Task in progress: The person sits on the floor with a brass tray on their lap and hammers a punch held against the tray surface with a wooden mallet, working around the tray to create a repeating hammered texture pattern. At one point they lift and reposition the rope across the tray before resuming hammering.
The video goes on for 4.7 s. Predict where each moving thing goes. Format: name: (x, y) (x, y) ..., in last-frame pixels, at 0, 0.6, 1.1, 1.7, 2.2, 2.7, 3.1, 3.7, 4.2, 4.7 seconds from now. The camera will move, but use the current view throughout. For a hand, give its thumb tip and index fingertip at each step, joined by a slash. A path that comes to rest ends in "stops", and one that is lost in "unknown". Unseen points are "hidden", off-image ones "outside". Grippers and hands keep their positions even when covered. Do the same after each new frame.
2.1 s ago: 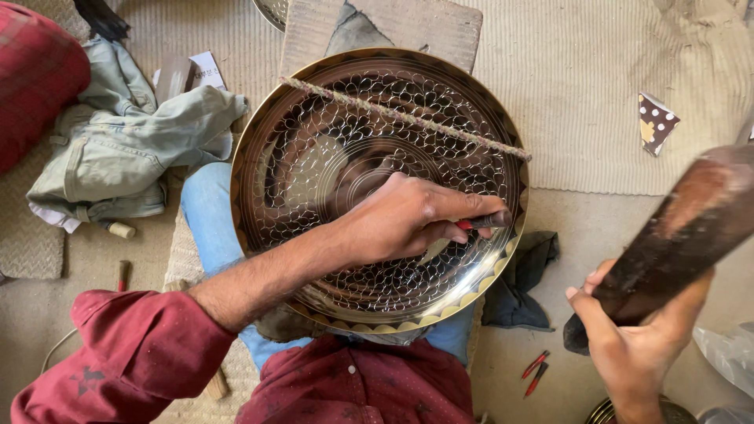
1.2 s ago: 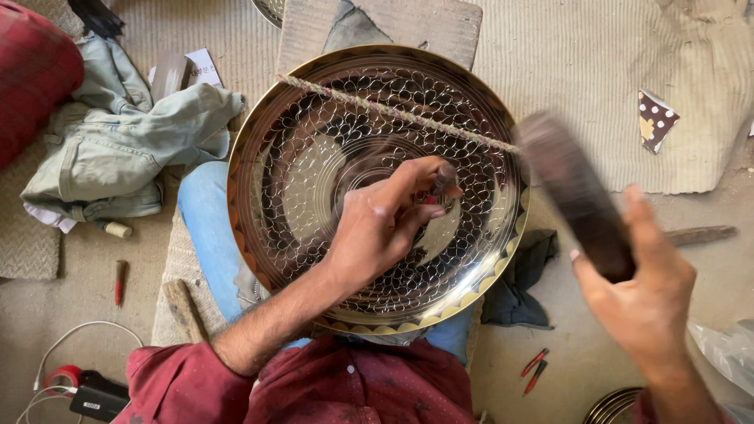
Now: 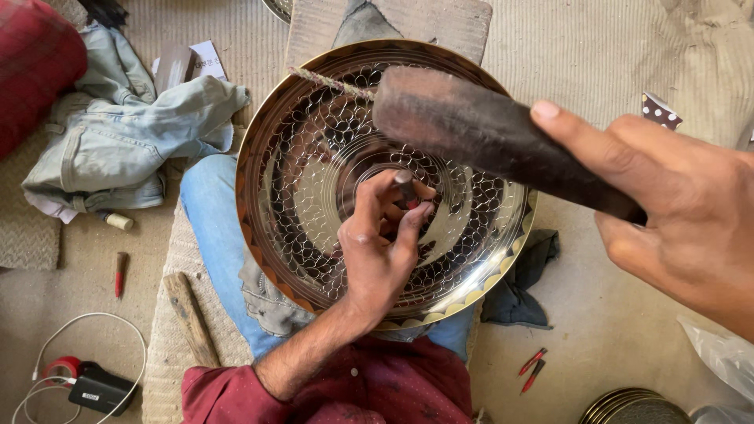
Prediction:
dark wooden mallet: (501, 139) (590, 170) (540, 230) (554, 262) (553, 206) (541, 146) (560, 168) (600, 257) (526, 282) (536, 220)
metal punch with red band: (406, 191) (454, 197) (473, 214) (460, 195) (461, 203) (419, 193) (433, 196) (476, 239) (474, 256) (454, 210)
left hand: (419, 205)/(402, 173) (441, 215)/(459, 171) (457, 229)/(489, 190) (454, 216)/(483, 178) (435, 217)/(473, 179) (423, 211)/(422, 168) (432, 216)/(440, 170) (450, 250)/(495, 225) (443, 252)/(501, 243) (433, 223)/(465, 183)
right hand: (614, 205)/(533, 126) (583, 252)/(613, 149) (559, 286)/(608, 217) (519, 304)/(583, 258) (565, 267)/(597, 188) (577, 228)/(550, 131) (591, 249)/(574, 159) (533, 304)/(584, 252) (515, 317)/(562, 282) (552, 273)/(587, 203)

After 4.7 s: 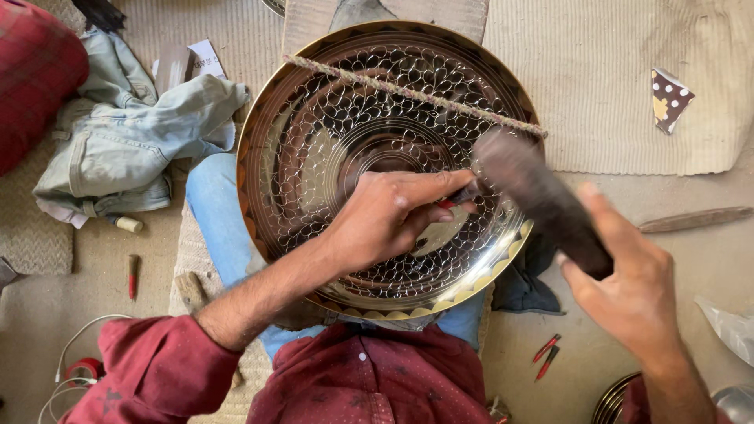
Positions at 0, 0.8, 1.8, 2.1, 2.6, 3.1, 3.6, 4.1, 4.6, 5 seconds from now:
dark wooden mallet: (544, 204) (525, 185) (558, 265) (656, 275) (554, 191) (535, 184) (579, 261) (518, 288) (636, 261) (568, 186)
metal punch with red band: (459, 197) (428, 198) (462, 192) (471, 210) (460, 195) (431, 194) (470, 229) (469, 264) (470, 224) (439, 197)
left hand: (439, 211)/(470, 169) (426, 210)/(439, 171) (452, 214)/(484, 175) (447, 227)/(486, 194) (433, 216)/(467, 175) (419, 211)/(437, 166) (452, 241)/(488, 213) (447, 262)/(502, 262) (442, 235)/(489, 205) (423, 213)/(452, 175)
right hand: (563, 257)/(597, 183) (587, 232)/(589, 147) (518, 305)/(581, 261) (564, 289)/(664, 257) (554, 256)/(603, 168) (565, 250)/(574, 162) (528, 305)/(593, 253) (497, 319)/(545, 293) (542, 296)/(646, 258) (553, 260)/(580, 184)

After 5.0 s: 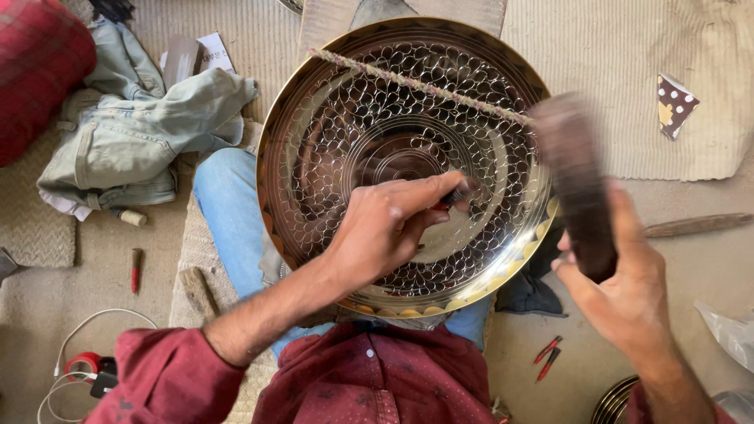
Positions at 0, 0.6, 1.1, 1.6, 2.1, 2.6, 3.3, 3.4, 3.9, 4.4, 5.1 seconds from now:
dark wooden mallet: (577, 188) (554, 213) (532, 304) (553, 281) (574, 228) (531, 204) (570, 300) (515, 299) (520, 309) (543, 267) (565, 298)
metal punch with red band: (450, 197) (450, 203) (474, 262) (466, 207) (459, 207) (433, 194) (468, 252) (466, 265) (464, 264) (456, 230) (504, 222)
left hand: (433, 212)/(464, 174) (439, 216)/(465, 182) (450, 271)/(501, 265) (444, 227)/(484, 194) (440, 224)/(474, 191) (417, 211)/(440, 172) (442, 263)/(492, 248) (439, 271)/(486, 267) (436, 260)/(485, 266) (423, 231)/(477, 218) (477, 230)/(542, 217)
right hand: (560, 262)/(590, 186) (557, 272)/(593, 196) (500, 322)/(566, 301) (512, 311)/(592, 286) (535, 287)/(596, 218) (563, 259)/(567, 178) (500, 321)/(554, 294) (496, 324)/(540, 308) (490, 318)/(541, 310) (539, 305)/(570, 270) (495, 311)/(539, 306)

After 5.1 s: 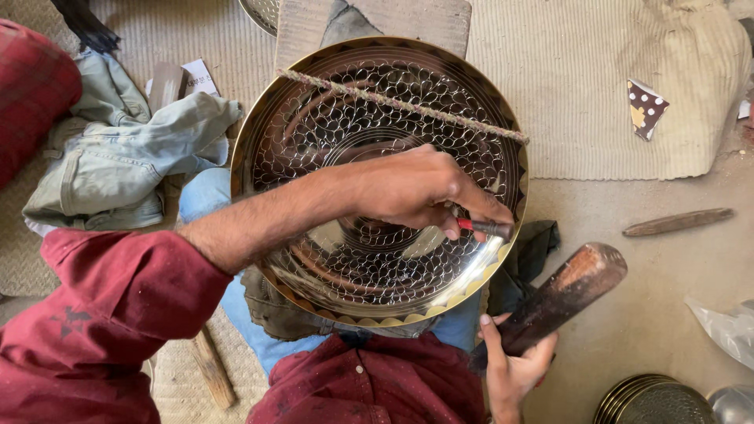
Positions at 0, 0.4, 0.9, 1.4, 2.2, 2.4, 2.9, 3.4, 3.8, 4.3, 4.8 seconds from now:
dark wooden mallet: (554, 300) (529, 288) (568, 203) (664, 115) (682, 190) (612, 226) (561, 305) (569, 335) (589, 260) (633, 148) (514, 190)
metal punch with red band: (484, 227) (483, 236) (463, 185) (429, 175) (463, 194) (473, 200) (479, 258) (474, 270) (474, 221) (435, 186) (432, 187)
left hand: (459, 237)/(520, 221) (456, 244)/(518, 236) (444, 200)/(477, 163) (427, 196)/(437, 150) (453, 216)/(475, 169) (451, 216)/(490, 183) (454, 258)/(512, 262) (447, 271)/(501, 283) (447, 232)/(490, 212) (422, 210)/(446, 164) (427, 210)/(443, 161)
right hand: (486, 317)/(529, 310) (507, 317)/(558, 303) (548, 270)/(597, 199) (592, 204)/(692, 100) (587, 254)/(680, 208) (574, 273)/(637, 241) (504, 320)/(573, 305) (497, 313)/(566, 317) (517, 295)/(590, 253) (565, 237)/(667, 157) (552, 253)/(554, 172)

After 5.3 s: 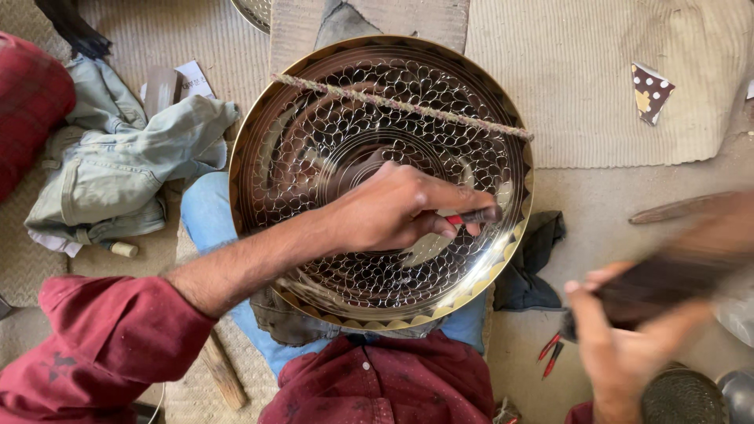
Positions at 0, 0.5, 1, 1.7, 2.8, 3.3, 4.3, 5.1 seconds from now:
dark wooden mallet: (666, 273) (523, 304) (568, 325) (522, 213) (653, 328) (563, 308) (553, 323) (547, 229)
metal punch with red band: (475, 217) (474, 269) (469, 269) (457, 206) (463, 222) (467, 265) (459, 273) (446, 214)
left hand: (452, 229)/(495, 201) (449, 269)/(504, 284) (442, 269)/(499, 281) (429, 222)/(468, 187) (444, 239)/(483, 212) (439, 268)/(494, 272) (432, 275)/(487, 284) (425, 230)/(461, 197)
right hand: (576, 282)/(655, 271) (498, 315)/(566, 315) (509, 303)/(570, 308) (544, 269)/(561, 219) (568, 306)/(673, 304) (496, 314)/(566, 296) (500, 311)/(562, 315) (529, 284)/(580, 232)

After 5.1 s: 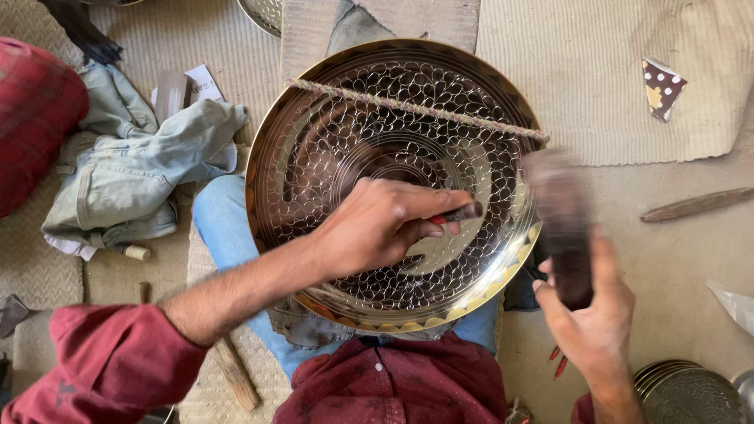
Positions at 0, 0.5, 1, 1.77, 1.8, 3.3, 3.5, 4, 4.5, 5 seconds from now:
dark wooden mallet: (562, 230) (558, 229) (561, 296) (574, 318) (577, 319) (502, 330) stops
metal punch with red band: (457, 214) (458, 215) (470, 255) (343, 136) (340, 143) (264, 228) (288, 270) (303, 75) (326, 31) (278, 12)
round hammered brass tray: (396, 185) (396, 185) (396, 185) (396, 185) (396, 185) (400, 187) (405, 183) (413, 174) (406, 167) (406, 167)
braided rope: (419, 110) (419, 110) (419, 110) (419, 110) (419, 110) (419, 110) (419, 110) (419, 110) (439, 13) (425, 62)
left hand: (435, 231)/(472, 197) (443, 230)/(473, 199) (444, 262)/(489, 251) (358, 164)/(366, 121) (352, 167)/(356, 124) (272, 201)/(260, 234) (300, 253)/(288, 275) (332, 94)/(332, 51) (377, 35)/outside outside/(308, 16)
right hand: (540, 284)/(593, 232) (548, 279)/(595, 230) (514, 315)/(585, 292) (510, 305)/(554, 298) (510, 306)/(561, 295) (534, 127)/(529, 84) (572, 92)/(551, 56) (527, 97)/(502, 117) (523, 4)/(511, 4) (563, 96)/(550, 83)

